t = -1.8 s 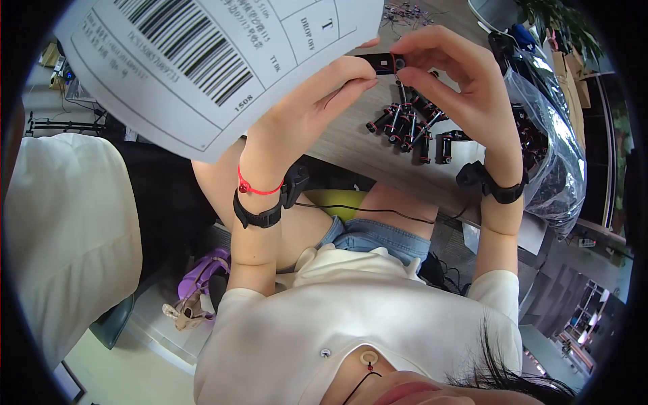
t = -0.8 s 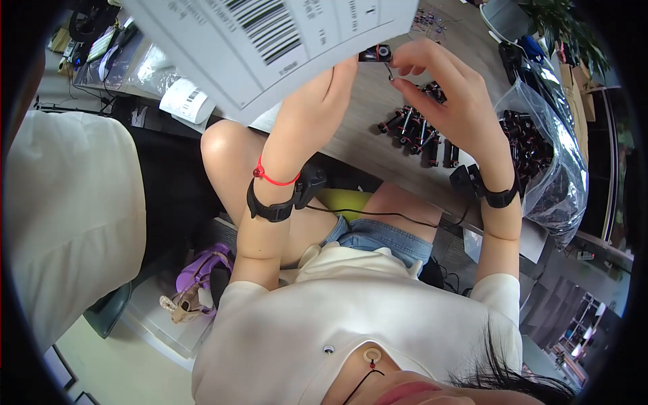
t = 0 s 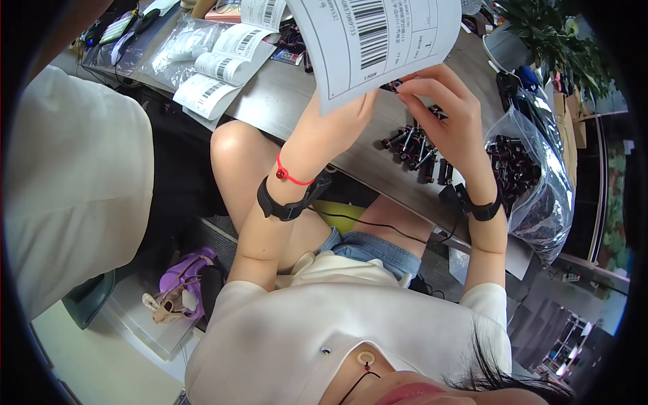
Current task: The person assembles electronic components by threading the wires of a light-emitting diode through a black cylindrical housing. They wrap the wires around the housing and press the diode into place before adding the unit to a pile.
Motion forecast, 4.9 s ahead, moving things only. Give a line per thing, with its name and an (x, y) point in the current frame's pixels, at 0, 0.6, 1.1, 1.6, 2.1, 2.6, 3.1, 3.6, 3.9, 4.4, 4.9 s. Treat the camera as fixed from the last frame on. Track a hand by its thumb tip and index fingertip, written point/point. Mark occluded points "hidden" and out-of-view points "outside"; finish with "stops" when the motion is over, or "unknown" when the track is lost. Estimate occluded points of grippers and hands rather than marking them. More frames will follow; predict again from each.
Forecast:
black cylindrical housing: (390, 86) (391, 83) (389, 81) (388, 88) (389, 98) (389, 97) (393, 98) (398, 97) (402, 100) (406, 102) (409, 113)
left hand: (377, 79)/(380, 75) (384, 79)/(384, 73) (410, 97)/(399, 79) (402, 105)/(398, 83) (401, 112)/(400, 91) (404, 111)/(401, 89) (400, 106)/(406, 88) (402, 99)/(410, 77) (408, 100)/(413, 75) (400, 100)/(410, 82) (384, 112)/(389, 93)
right hand: (407, 96)/(404, 87) (415, 88)/(410, 81) (418, 88)/(417, 82) (422, 92)/(423, 84) (419, 102)/(418, 95) (420, 101)/(419, 97) (423, 102)/(427, 95) (428, 95)/(434, 85) (433, 94)/(439, 86) (426, 99)/(430, 89) (410, 103)/(402, 94)

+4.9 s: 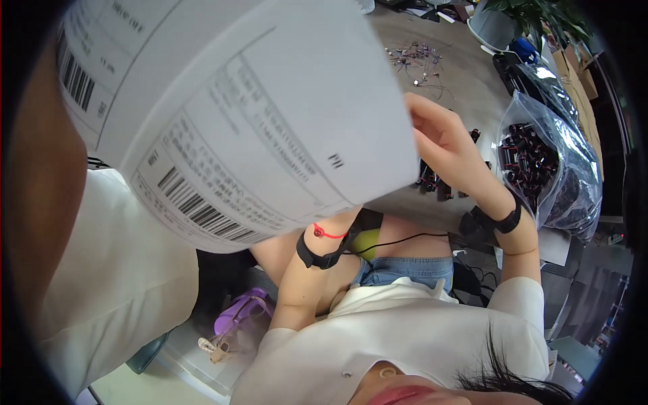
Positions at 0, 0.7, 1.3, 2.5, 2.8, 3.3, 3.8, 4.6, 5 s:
black cylindrical housing: (390, 151) (390, 175) (382, 184) (371, 175) (377, 171) (380, 122) (387, 118) (382, 108) (379, 103)
left hand: (377, 145)/(373, 128) (404, 157)/(405, 147) (412, 170)/(414, 163) (407, 154)/(408, 145) (405, 153)/(411, 145) (402, 122)/(403, 93) (398, 131)/(386, 90) (386, 129)/(373, 96) (397, 116)/(385, 87)
right hand: (396, 133)/(387, 124) (433, 168)/(411, 147) (441, 186)/(422, 157) (425, 166)/(403, 153) (427, 164)/(405, 150) (420, 118)/(411, 118) (412, 107)/(409, 114) (413, 103)/(410, 114) (399, 95)/(399, 109)

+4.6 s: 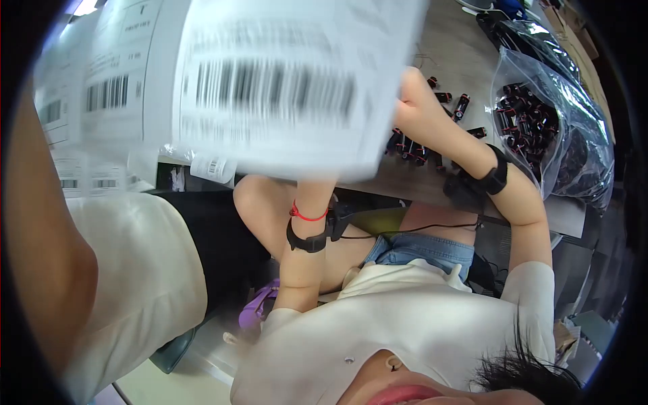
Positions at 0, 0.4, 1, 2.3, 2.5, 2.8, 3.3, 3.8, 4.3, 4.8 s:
black cylindrical housing: (353, 91) (352, 88) (350, 92) (283, 107) stops
black cylindrical housing: hidden hidden hidden (356, 110) (329, 81) (311, 78) (311, 89) (312, 95) (320, 101) (321, 107)
LED with thin wires: hidden hidden hidden hidden (380, 51) (326, 83) (324, 89) (314, 93) (323, 98) (326, 110)
left hand: (353, 111)/(336, 83) (361, 97)/(347, 72) (357, 104)/(342, 78) (362, 124)/(361, 100) (334, 92)/(322, 62) (317, 92)/(296, 56) (318, 100)/(301, 68) (317, 100)/(314, 73) (331, 108)/(320, 75) (326, 113)/(321, 80)
right hand: (362, 82)/(366, 93) (359, 77)/(364, 89) (359, 83)/(367, 95) (419, 35)/(419, 30) (389, 42)/(387, 38) (333, 76)/(322, 61) (322, 78)/(310, 65) (324, 83)/(319, 75) (334, 88)/(334, 82) (339, 101)/(334, 89)

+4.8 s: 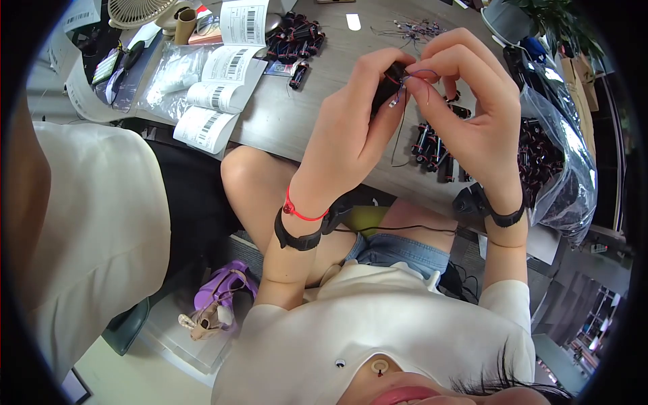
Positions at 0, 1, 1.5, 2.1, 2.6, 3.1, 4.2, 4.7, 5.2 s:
black cylindrical housing: (388, 87) (397, 98) (389, 100) (387, 99) (395, 104) (391, 107) (377, 103) (380, 100) (371, 101)
LED with thin wires: (400, 93) (415, 119) (405, 116) (400, 111) (406, 112) (383, 87) (386, 75) (387, 78) (385, 89)
left hand: (389, 95)/(399, 58) (397, 110)/(386, 58) (384, 114)/(380, 70) (390, 118)/(381, 72) (393, 123)/(385, 76) (407, 116)/(409, 95) (392, 99)/(396, 86) (386, 89)/(399, 86) (355, 68)/(373, 73)
right hand: (416, 88)/(420, 75) (413, 101)/(412, 85) (408, 104)/(406, 90) (404, 101)/(405, 90) (398, 105)/(405, 96) (420, 99)/(422, 93) (418, 94)/(411, 84) (419, 100)/(416, 85) (410, 106)/(405, 94)

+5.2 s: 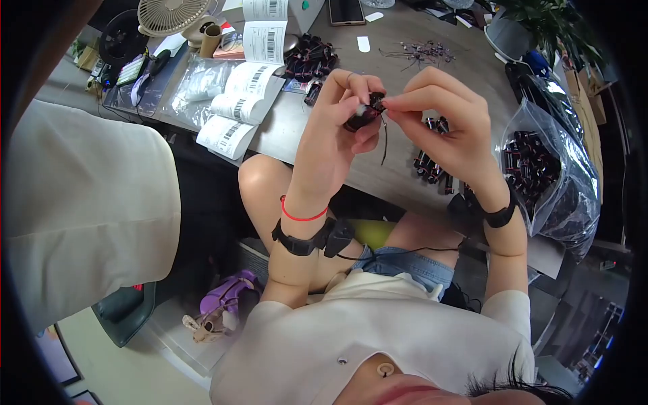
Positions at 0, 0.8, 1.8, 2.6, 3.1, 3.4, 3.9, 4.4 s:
black cylindrical housing: (364, 112) (380, 108) (373, 118) (395, 79) (370, 89) (370, 95) (373, 88) (377, 85)
LED with thin wires: (377, 102) (392, 107) hidden (424, 96) (390, 94) (384, 97) (375, 102) (388, 105)
left hand: (350, 86)/(367, 90) (373, 108)/(377, 93) (373, 112)/(376, 97) (414, 92)/(403, 57) (370, 96)/(368, 69) (373, 104)/(369, 81) (368, 93)/(367, 83) (370, 88)/(367, 73)
right hand: (400, 117)/(393, 106) (400, 110)/(400, 99) (395, 110)/(386, 100) (449, 86)/(446, 69) (411, 96)/(399, 81) (403, 104)/(397, 76) (399, 103)/(392, 76) (402, 98)/(398, 76)

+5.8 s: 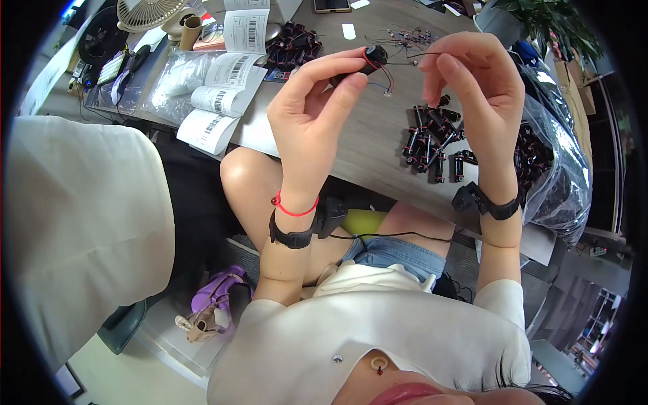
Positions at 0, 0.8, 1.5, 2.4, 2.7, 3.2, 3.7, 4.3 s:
black cylindrical housing: (359, 66) (380, 74) (388, 86) (369, 75) (362, 75) (362, 76) (375, 66) (356, 72)
LED with thin wires: (388, 89) (388, 84) (393, 94) (377, 89) (369, 93) (368, 94) (390, 89) (386, 83)
left hand: (359, 78)/(356, 57) (371, 90)/(369, 75) (378, 97)/(377, 86) (360, 83)/(356, 75) (349, 80)/(345, 72) (344, 74)/(337, 70) (323, 67)/(313, 64) (366, 84)/(356, 58)
right hand: (447, 62)/(438, 50) (427, 71)/(422, 64) (412, 101)/(397, 73) (404, 77)/(404, 58) (394, 79)/(399, 63) (381, 86)/(382, 54) (393, 79)/(393, 55) (396, 80)/(398, 53)

